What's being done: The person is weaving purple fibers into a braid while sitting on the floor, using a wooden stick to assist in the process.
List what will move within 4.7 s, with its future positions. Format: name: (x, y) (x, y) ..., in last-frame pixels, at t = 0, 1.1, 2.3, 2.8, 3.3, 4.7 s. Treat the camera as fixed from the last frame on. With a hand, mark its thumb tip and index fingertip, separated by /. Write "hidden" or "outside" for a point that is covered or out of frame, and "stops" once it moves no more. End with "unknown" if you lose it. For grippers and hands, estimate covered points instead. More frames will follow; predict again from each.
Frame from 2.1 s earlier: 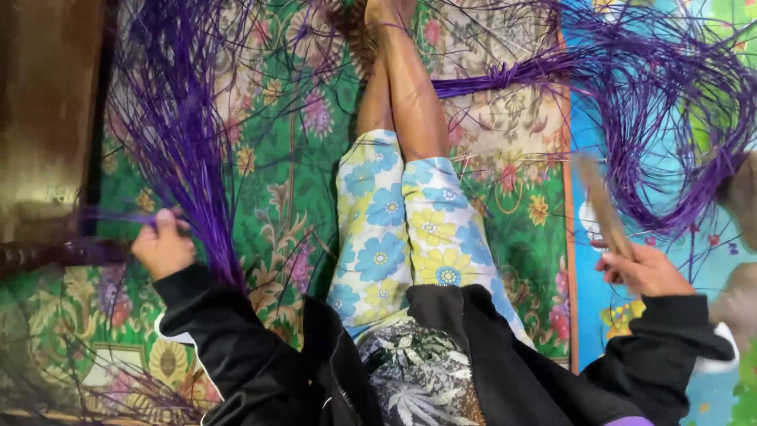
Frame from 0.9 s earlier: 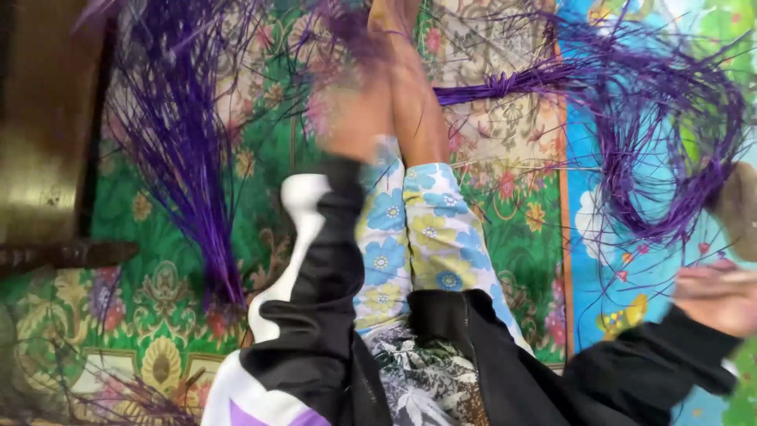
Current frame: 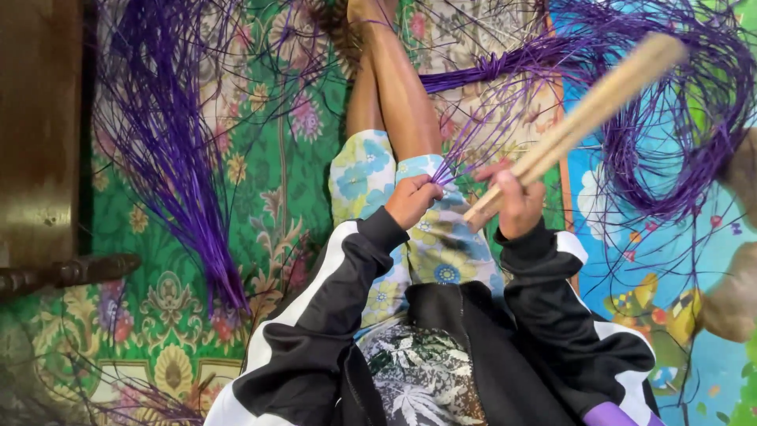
wooden stick: (574, 128) (485, 107) (481, 138) (553, 118) (543, 97) (463, 132)
small bunch of purple fibers: (447, 172) (449, 178) (452, 179) (464, 175) (447, 168) (439, 193)
left hand: (440, 188)/(440, 197) (441, 193)/(443, 197) (444, 201)/(442, 213) (452, 196)/(450, 210) (434, 190)/(435, 201) (436, 200)/(437, 207)
right hand: (502, 173)/(482, 179) (450, 167)/(461, 180) (446, 191)/(453, 204) (491, 162)/(486, 188) (492, 161)/(482, 181) (442, 183)/(448, 188)

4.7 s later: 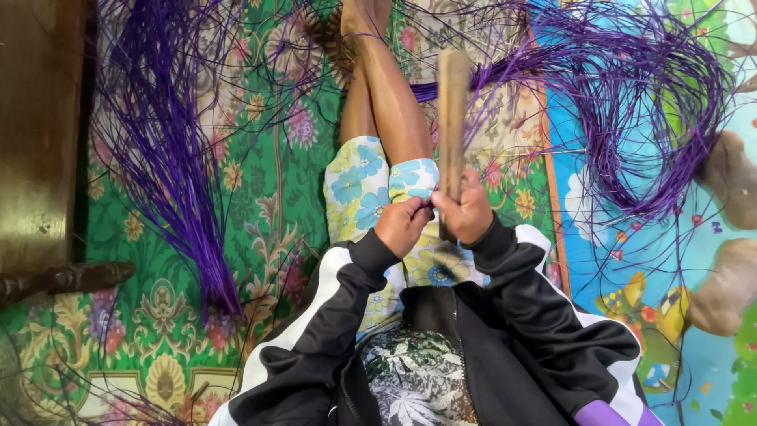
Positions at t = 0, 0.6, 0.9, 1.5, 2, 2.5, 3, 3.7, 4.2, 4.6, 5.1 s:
wooden stick: (452, 142) (443, 134) (442, 127) (539, 98) (536, 110) (439, 117) (532, 110) (535, 83) (463, 105) (513, 84) (600, 115)
small bunch of purple fibers: (431, 202) (431, 205) (432, 205) (417, 188) (386, 176) (418, 189) (379, 202) (298, 174) stops
few purple fiber strands: hidden hidden hidden hidden hidden hidden hidden (425, 175) (437, 199) (452, 204) (418, 185)
left hand: (428, 209)/(430, 216) (427, 214)/(423, 222) (430, 210)/(425, 221) (404, 215)/(407, 225) (382, 206)/(385, 202) (424, 213)/(415, 226) (371, 218)/(371, 233) (414, 191)/(413, 163) (435, 198)/(436, 203) (447, 219)/(446, 218) (300, 197)/(312, 199)
right hand: (433, 192)/(439, 197) (426, 186)/(442, 205) (424, 178)/(439, 198) (497, 148)/(505, 158) (502, 157)/(495, 162) (419, 178)/(432, 191) (498, 154)/(504, 167) (495, 155)/(508, 158) (440, 168)/(450, 187) (460, 154)/(465, 179) (548, 158)/(551, 166)

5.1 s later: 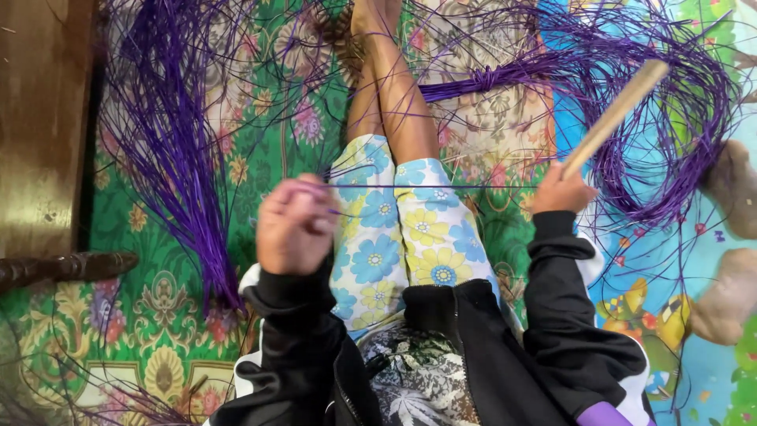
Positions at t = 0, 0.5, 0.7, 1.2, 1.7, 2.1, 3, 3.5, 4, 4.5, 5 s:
wooden stick: (610, 122) (533, 93) (489, 114) (535, 104) (620, 115) (456, 101) (522, 86) (594, 136) (634, 189) (541, 87) (419, 93)
small bunch of purple fibers: (310, 169) (310, 169) (310, 169) (310, 169) (310, 169) (310, 169) (310, 169) (310, 169) (310, 169) (326, 171) (380, 178)
few purple fiber strands: (426, 186) (441, 201) (441, 207) (454, 235) (344, 177) (434, 187) (458, 215) (368, 224) hidden hidden hidden
left hand: (310, 194)/(322, 197) (434, 208)/(434, 204) (439, 211)/(438, 210) (430, 272)/(429, 278) (234, 177)/(212, 167) (431, 199)/(435, 181) (444, 239)/(443, 243) (232, 266)/(230, 258) unknown
right hand: (556, 164)/(559, 172) (485, 182)/(474, 175) (443, 183)/(451, 186) (491, 154)/(490, 170) (560, 161)/(567, 161) (437, 171)/(443, 170) (473, 154)/(477, 170) (546, 175)/(548, 180) (589, 192)/(600, 185) (505, 147)/(489, 161) (414, 162)/(415, 173)

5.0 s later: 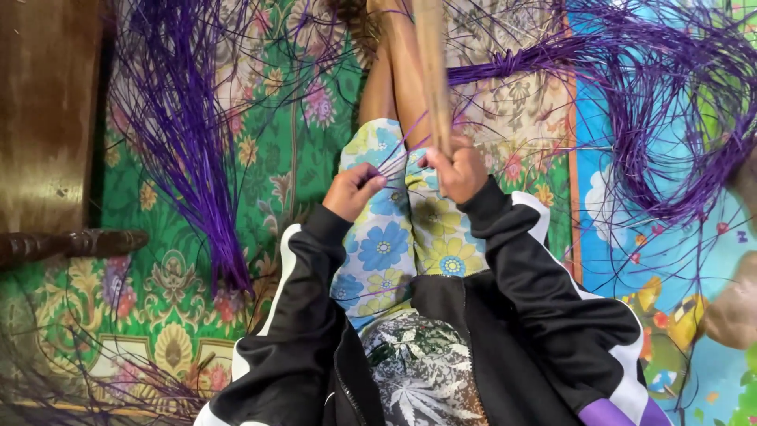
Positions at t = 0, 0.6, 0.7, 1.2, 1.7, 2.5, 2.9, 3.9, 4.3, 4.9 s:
wooden stick: (434, 77) (411, 103) (442, 93) (596, 83) (415, 116) (623, 81) (486, 80) (514, 78) (601, 97) (512, 94)
small bunch of purple fibers: (390, 166) (419, 185) (425, 186) (407, 204) (418, 206) (410, 218) (418, 167) (367, 208) stops
few purple fiber strands: hidden hidden hidden hidden hidden hidden hidden (464, 205) (435, 205) (462, 185)
left hand: (384, 180)/(382, 180) (417, 199)/(413, 204) (424, 204)/(414, 212) (397, 227)/(386, 242) (416, 214)/(412, 222) (384, 243)/(379, 256) (434, 201)/(430, 170) (456, 222)/(456, 222) (355, 235)/(366, 235) (456, 201)/(452, 206)
right hand: (427, 149)/(427, 161) (410, 165)/(427, 176) (428, 154)/(445, 160) (550, 123)/(558, 136) (409, 191)/(421, 202) (563, 124)/(568, 138) (475, 151)/(491, 163) (470, 139)/(477, 164) (546, 151)/(552, 160) (467, 183)/(455, 181)

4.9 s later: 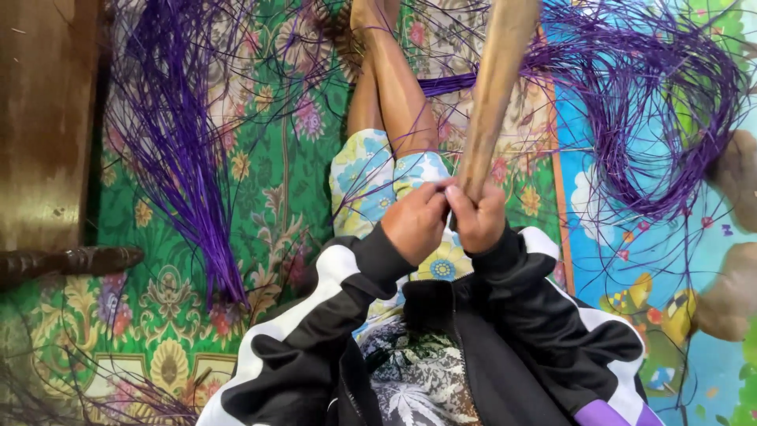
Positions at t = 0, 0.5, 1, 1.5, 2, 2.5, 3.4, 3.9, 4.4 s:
wooden stick: (492, 101) (519, 78) (616, 95) (493, 94) (552, 87) (529, 67) (468, 77) (588, 84) (544, 76)
few purple fiber strands: (450, 189) (464, 217) (449, 199) (441, 197) (442, 232) (378, 157) (439, 198) (378, 199) (418, 195)
left hand: (444, 205)/(440, 210) (460, 242)/(457, 249) (386, 228)/(381, 233) (440, 210)/(434, 214) (407, 285)/(379, 290) (327, 172)/(296, 150) (433, 209)/(431, 209) (275, 223)/(277, 223) (410, 195)/(409, 193)
right hand: (454, 187)/(442, 186) (476, 140)/(470, 177) (550, 144)/(552, 155) (443, 173)/(445, 192) (508, 145)/(511, 154) (490, 145)/(503, 151) (440, 149)/(451, 160) (537, 145)/(540, 153) (494, 151)/(475, 170)

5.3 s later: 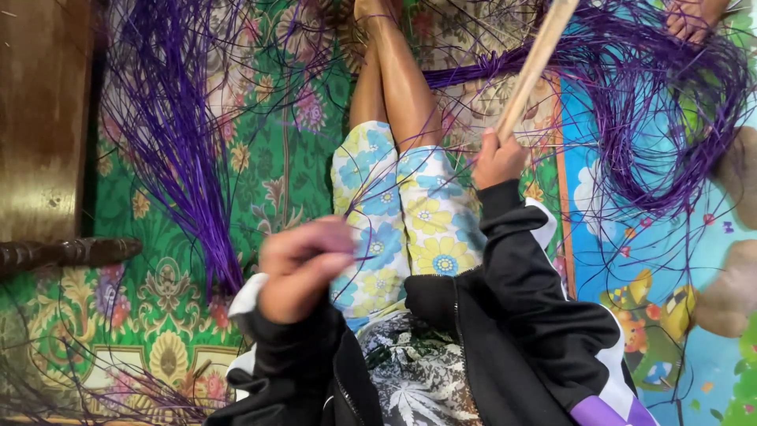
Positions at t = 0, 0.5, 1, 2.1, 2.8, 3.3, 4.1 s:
wooden stick: (532, 69) (575, 98) (628, 89) (372, 127) (398, 121) (559, 83) (381, 146)
small bunch of purple fibers: (356, 199) (356, 199) (356, 199) (371, 204) (390, 215) (368, 232) (383, 222)
few purple fiber strands: (408, 204) (69, 264) hidden hidden hidden hidden hidden
left hand: (348, 260)/(350, 262) outside unknown
right hand: (483, 130)/(484, 151) (535, 147)/(538, 154) (565, 139)/(566, 146) (390, 189)/(397, 191) (400, 176)/(416, 180) (527, 120)/(537, 121) (390, 207)/(404, 218)

